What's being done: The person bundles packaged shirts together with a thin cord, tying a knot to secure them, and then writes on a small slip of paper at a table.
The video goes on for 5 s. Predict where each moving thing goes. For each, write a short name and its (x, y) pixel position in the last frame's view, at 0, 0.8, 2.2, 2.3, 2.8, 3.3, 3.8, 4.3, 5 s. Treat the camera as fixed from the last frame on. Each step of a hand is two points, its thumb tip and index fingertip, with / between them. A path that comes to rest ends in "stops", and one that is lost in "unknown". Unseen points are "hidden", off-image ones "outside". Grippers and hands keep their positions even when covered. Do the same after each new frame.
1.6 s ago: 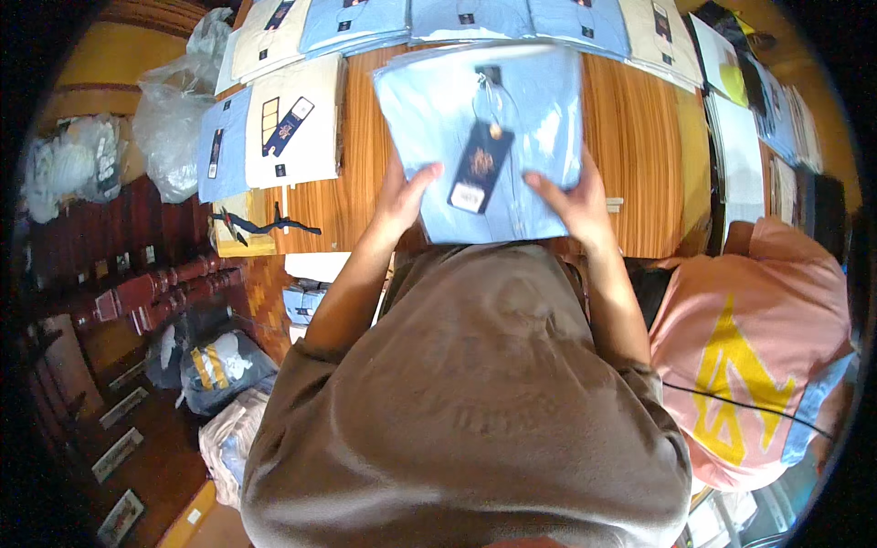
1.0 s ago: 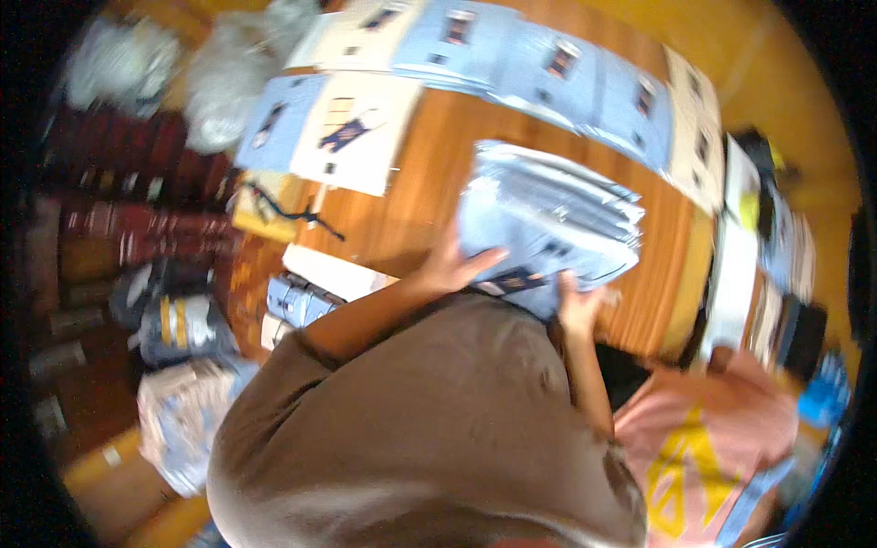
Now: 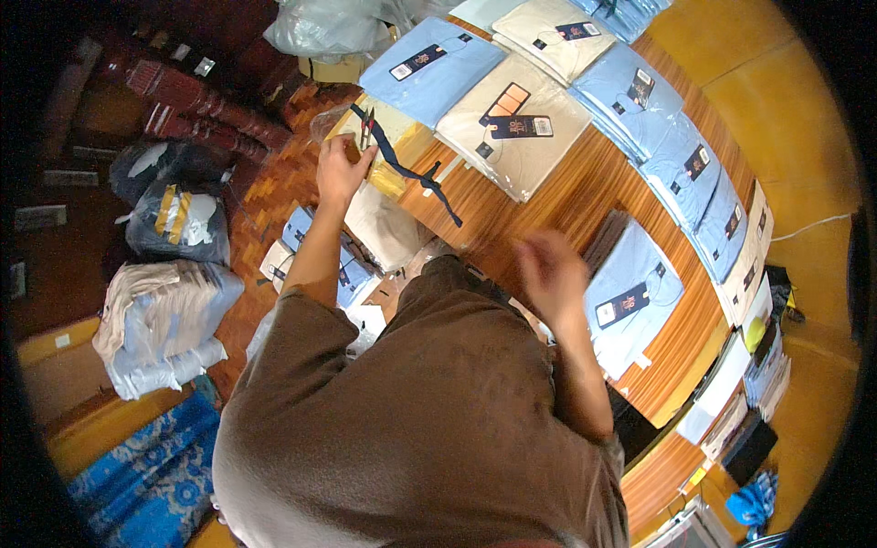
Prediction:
stack of packaged light blue shirts: (630, 295) (630, 295) (616, 287) (632, 288) (591, 324) (593, 330) (636, 320) (615, 293) (619, 288)
thin dark cord: (407, 170) (520, 209) (611, 279) (597, 310) (602, 403) (619, 269) hidden hidden (602, 256)
small thread snips: (366, 129) (388, 131) (427, 146) stops
left hand: (370, 148)/(347, 136) (385, 135)/(381, 116) (612, 270)/(592, 248) (594, 302)/(591, 272) (548, 298)/(553, 278) (547, 297)/(556, 282) (599, 316)/(602, 293) (600, 258)/(582, 247) (586, 234)/(582, 232)
right hand: (523, 251)/(528, 241) (673, 333)/(665, 339) (618, 312)/(629, 299) (612, 336)/(645, 309) (637, 453)/(643, 441) (677, 282)/(668, 280) (628, 354)/(633, 336) (643, 301)/(627, 306) (672, 348)/(666, 350)

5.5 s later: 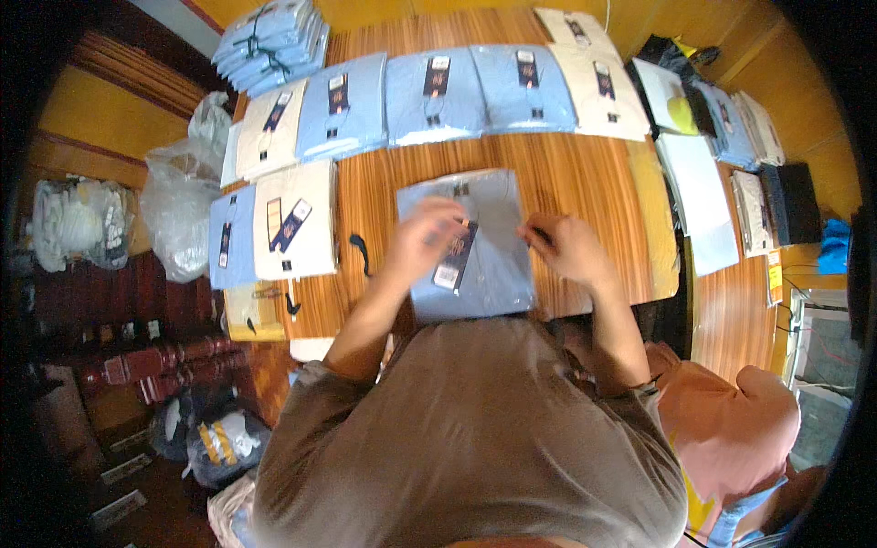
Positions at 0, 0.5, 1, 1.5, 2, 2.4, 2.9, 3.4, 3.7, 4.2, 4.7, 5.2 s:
stack of packaged light blue shirts: (466, 247) (466, 247) (466, 247) (466, 247) (466, 247) (466, 247) (476, 241) (471, 240) (456, 242) (461, 234) stops
thin dark cord: (360, 251) (395, 269) (394, 271) (484, 258) (493, 239) (508, 236) (501, 238) (481, 227) (459, 231) (471, 230) (472, 231) (462, 236)
left hand: (464, 227)/(457, 219) (378, 246)/(358, 258) (375, 246)/(363, 251) (487, 244)/(498, 238) (495, 235)/(503, 227) (497, 241)/(509, 229) (493, 233)/(492, 239) (476, 225)/(462, 228) (455, 223)/(437, 239) (471, 223)/(459, 234) (469, 224)/(461, 235) (419, 233)/(454, 236)
right hand: (522, 237)/(530, 235) (536, 233)/(541, 234) (532, 236)/(539, 238) (511, 233)/(516, 229) (502, 251)/(514, 243) (521, 237)/(518, 229) (498, 275)/(514, 259) (475, 323)/(511, 248) (510, 326)/(491, 256) (437, 148)/(414, 144) (476, 242)/(502, 234) (495, 213)/(501, 243)

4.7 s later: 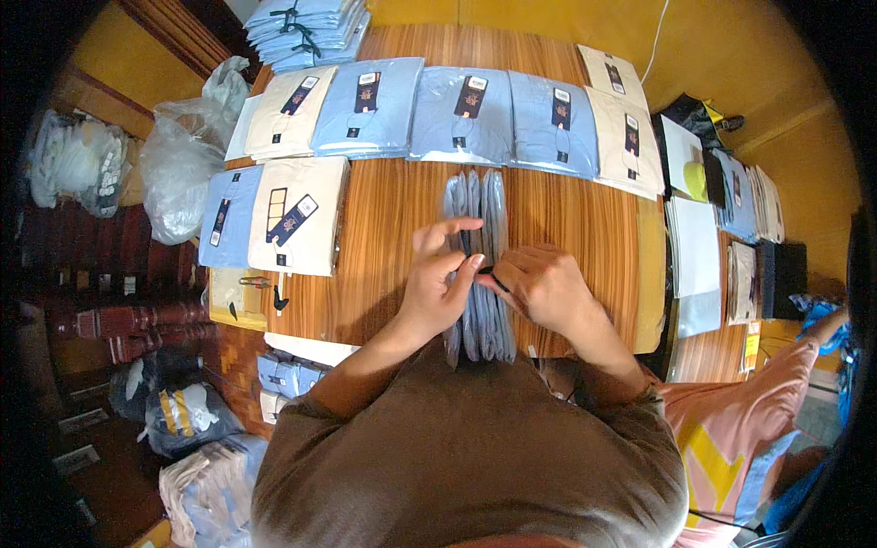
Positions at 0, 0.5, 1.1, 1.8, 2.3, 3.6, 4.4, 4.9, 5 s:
thin dark cord: (484, 271) (475, 276) (460, 280) (499, 272) (493, 263) (526, 275) (512, 272) (524, 280) (511, 273)
left hand: (482, 264)/(471, 272) (435, 268)/(467, 275) (436, 293)/(437, 282) (479, 276)/(488, 263) (483, 260)/(492, 261) (503, 292)/(493, 289) (501, 297)/(506, 290) (506, 290)/(508, 277) (509, 284)/(511, 266)
right hand: (486, 283)/(512, 281) (511, 260)/(509, 288) (473, 288)/(473, 279) (485, 276)/(490, 273) (496, 291)/(511, 286) (524, 283)/(530, 285) (523, 278)/(518, 277) (522, 277)/(521, 269) (522, 273)/(523, 262)

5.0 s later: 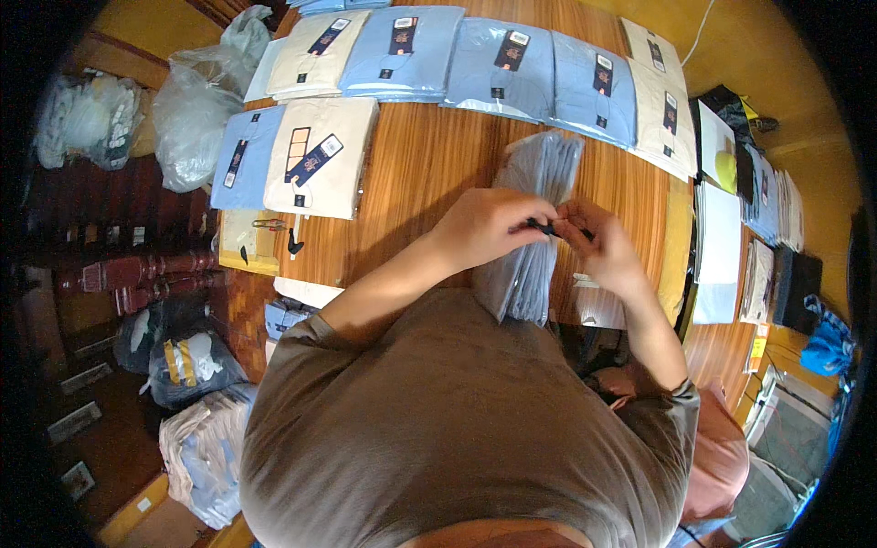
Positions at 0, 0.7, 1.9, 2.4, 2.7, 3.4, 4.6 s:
stack of packaged light blue shirts: (528, 227) (528, 227) (528, 227) (567, 235) (512, 218) (510, 216) (503, 228)
thin dark cord: (545, 227) (552, 225) (568, 231) (564, 221) (503, 208) (513, 229) (507, 216)
left hand: (544, 239)/(547, 220) (539, 233)/(538, 220) (563, 194)/(531, 199) (503, 244)/(487, 219) (449, 219)/(437, 199) (465, 177)/(464, 147) (488, 241)/(492, 194)
right hand: (556, 230)/(558, 219) (564, 242)/(567, 229) (553, 275)/(560, 269) (607, 268)/(602, 258) (507, 312)/(513, 303) (578, 242)/(568, 238) (505, 233)/(527, 206)

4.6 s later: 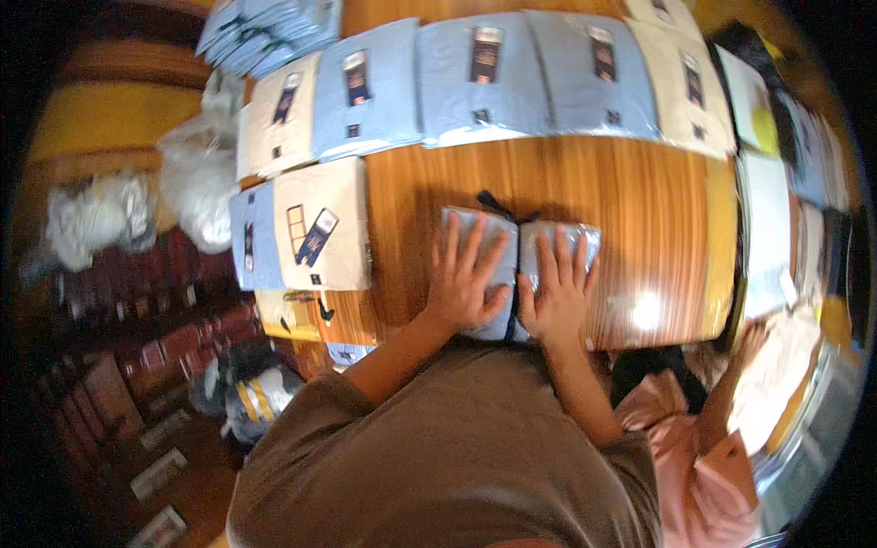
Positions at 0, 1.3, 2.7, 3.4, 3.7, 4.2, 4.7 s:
stack of packaged light blue shirts: (518, 277) (460, 293) (514, 276) (483, 256) stops
thin dark cord: (517, 274) (470, 276) (515, 278) (477, 258) (478, 268) stops
small thread snips: (300, 295) (300, 296) hidden (545, 327) (525, 339) hidden hidden
left hand: (508, 286)/(503, 234) (309, 297)/(296, 289) (471, 323)/(491, 310) (416, 291)/(407, 285) (492, 313)/(491, 300) (478, 320)/(487, 321) (481, 318)/(487, 328)
right hand: (524, 274)/(545, 238) (488, 321)/(482, 313) (584, 281)/(594, 259) (529, 330)/(537, 319) (532, 340)/(526, 338) (483, 318)/(491, 313) (478, 321)/(497, 316)

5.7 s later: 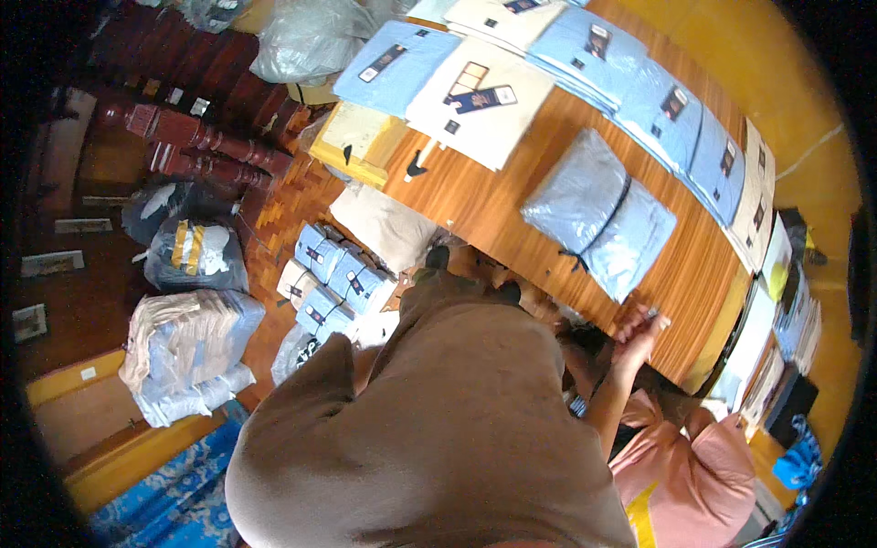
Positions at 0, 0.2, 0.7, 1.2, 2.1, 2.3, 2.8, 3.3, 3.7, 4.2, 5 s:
stack of packaged light blue shirts: (600, 214) (600, 214) (600, 214) (600, 214) (598, 215) (595, 214) (663, 219) (457, 295) (377, 296) (351, 307) (375, 271)
thin dark cord: (608, 222) (608, 222) (608, 222) (608, 222) (603, 215) (594, 239) (534, 266) (457, 298) (361, 303) (339, 318) (367, 276)
small thread snips: (650, 315) (654, 287) (402, 179) (367, 140) (367, 136) (367, 136) (367, 136) (367, 136) (367, 136) (367, 136) hidden
left hand: (378, 324)/(373, 325) (384, 300)/(380, 302) (398, 206)/(409, 207) (356, 159)/(349, 153) (602, 200)/(613, 174) (592, 170)/(574, 139) (598, 223)/(562, 171) (378, 307)/(380, 282) (326, 339)/(337, 324) (325, 344)/(343, 339) (374, 322)/(386, 312)
right hand: (665, 315)/(644, 309) (670, 288)/(649, 272) (402, 183)/(406, 167) (642, 284)/(633, 292) (621, 198)/(640, 184) (647, 221)/(664, 208) (721, 268)/(698, 240) (502, 274)/(510, 250) (364, 271)/(378, 249) (317, 284)/(334, 263) (354, 263)/(362, 255)

